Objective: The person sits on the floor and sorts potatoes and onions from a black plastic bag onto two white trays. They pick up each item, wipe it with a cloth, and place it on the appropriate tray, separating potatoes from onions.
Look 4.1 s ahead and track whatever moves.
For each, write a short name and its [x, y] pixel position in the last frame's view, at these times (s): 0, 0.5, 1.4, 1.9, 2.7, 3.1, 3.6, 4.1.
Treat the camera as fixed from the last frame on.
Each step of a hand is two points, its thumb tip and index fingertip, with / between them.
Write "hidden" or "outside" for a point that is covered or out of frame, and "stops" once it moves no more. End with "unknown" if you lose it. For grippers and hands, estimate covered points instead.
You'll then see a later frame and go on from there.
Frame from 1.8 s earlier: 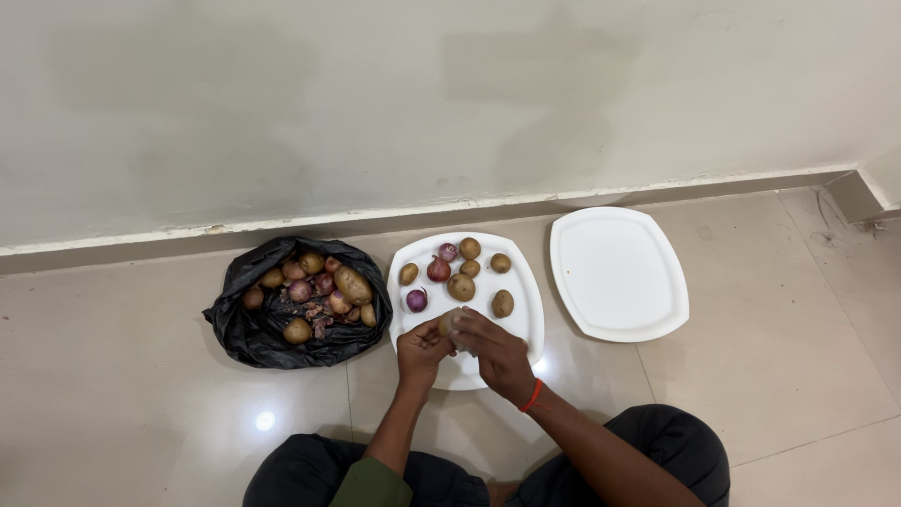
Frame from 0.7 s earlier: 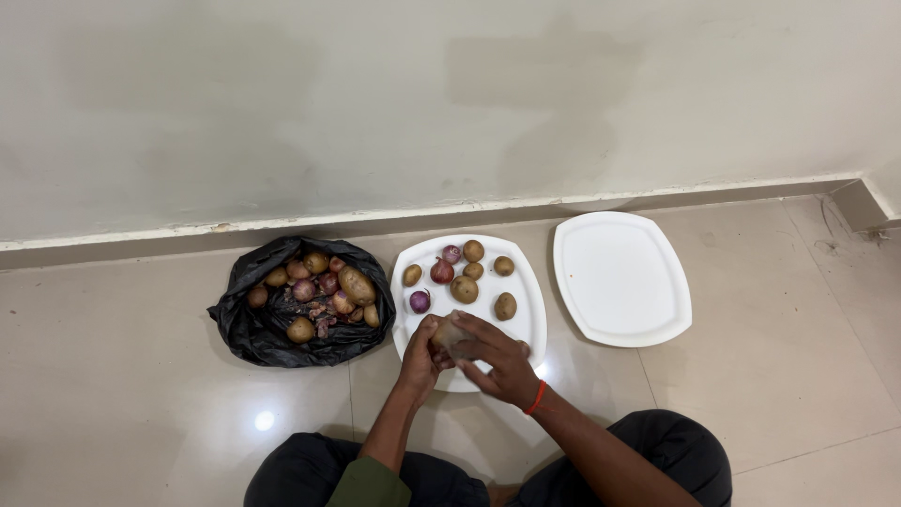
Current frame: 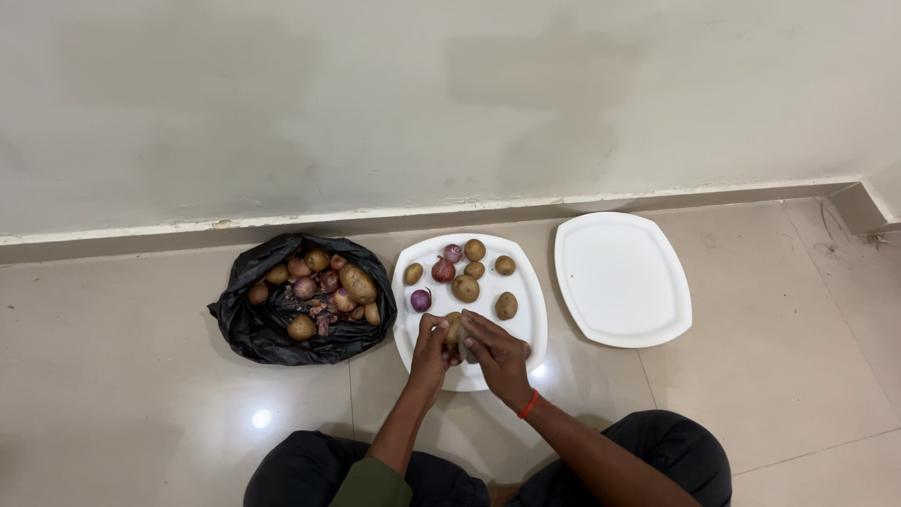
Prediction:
grey cloth: [466, 342] [453, 333] [480, 341] [469, 338] [488, 317] [462, 333] [478, 330] [479, 330]
left hand: [446, 322]/[449, 329] [440, 322]/[451, 330] [458, 342]/[458, 320] [455, 329]/[452, 314] [462, 333]/[463, 319] [455, 331]/[458, 318] [461, 341]/[454, 313] [464, 339]/[453, 315]
right hand: [468, 341]/[464, 318] [475, 352]/[451, 347] [484, 324]/[466, 317] [469, 339]/[462, 314] [500, 310]/[489, 297] [470, 343]/[459, 321] [478, 331]/[472, 307] [478, 324]/[470, 306]

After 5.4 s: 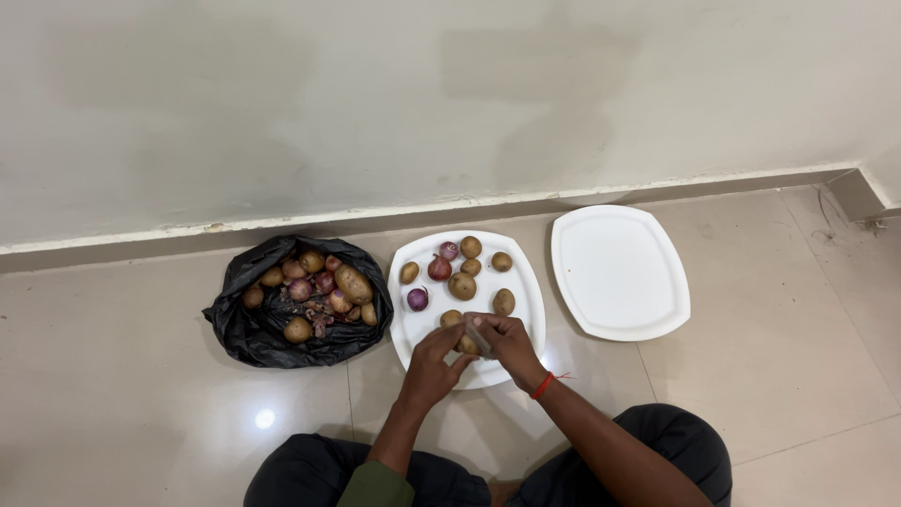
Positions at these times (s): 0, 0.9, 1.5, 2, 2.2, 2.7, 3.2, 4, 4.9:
grey cloth: [477, 337] [490, 340] [422, 318] [423, 326] [414, 323] [427, 326] [428, 330] [413, 322] [426, 326]
small oval potato: [467, 344] [431, 340] [426, 356] stops
reddish-brown onion: [438, 269] [438, 269] [438, 269] [439, 283] [491, 269] [564, 278] [567, 241] stops
dark purple onion: [418, 299] [418, 299] [418, 299] [418, 299] [418, 299] [418, 299] [418, 299] [414, 295] [518, 281]
left hand: [475, 357]/[467, 324] [443, 348]/[424, 334] [424, 310]/[423, 307] [420, 314]/[418, 313] [414, 312]/[413, 310] [427, 314]/[426, 313] [427, 318]/[426, 317] [405, 310]/[407, 310] [419, 315]/[421, 313]
right hand: [477, 319]/[463, 319] [485, 328]/[485, 330] [495, 327]/[487, 313] [452, 289]/[442, 281] [492, 274]/[492, 263] [557, 264]/[550, 253] [562, 248]/[572, 237] [420, 316]/[408, 292] [535, 272]/[547, 250]

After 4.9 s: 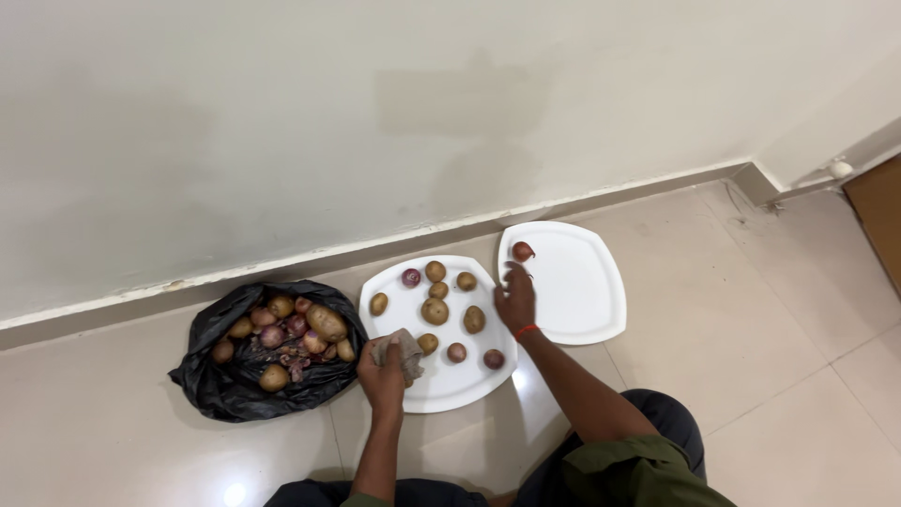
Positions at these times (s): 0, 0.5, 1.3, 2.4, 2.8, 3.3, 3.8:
grey cloth: [401, 352] [396, 350] [426, 356] [468, 341] [466, 351] [473, 340] [470, 340]
small oval potato: [406, 378] [406, 378] hidden [403, 376] [395, 286] [415, 295] [415, 295]
dark purple onion: [484, 295] [519, 285] stops
pale purple onion: [410, 277] [405, 283] [526, 304] stops
small round potato: [427, 344] [427, 344] [427, 344] [427, 344] [427, 344] [454, 335] hidden
left hand: [393, 342]/[394, 340] [394, 341]/[392, 340] [412, 344]/[422, 342] [400, 378]/[373, 364] [407, 375]/[404, 359] [435, 372]/[417, 331] [394, 351]/[388, 337]
right hand: [496, 286]/[503, 263] [407, 297]/[393, 287] [524, 298]/[544, 282] [474, 338]/[465, 331] [471, 344]/[461, 341] [480, 335]/[473, 330] [476, 334]/[465, 324]

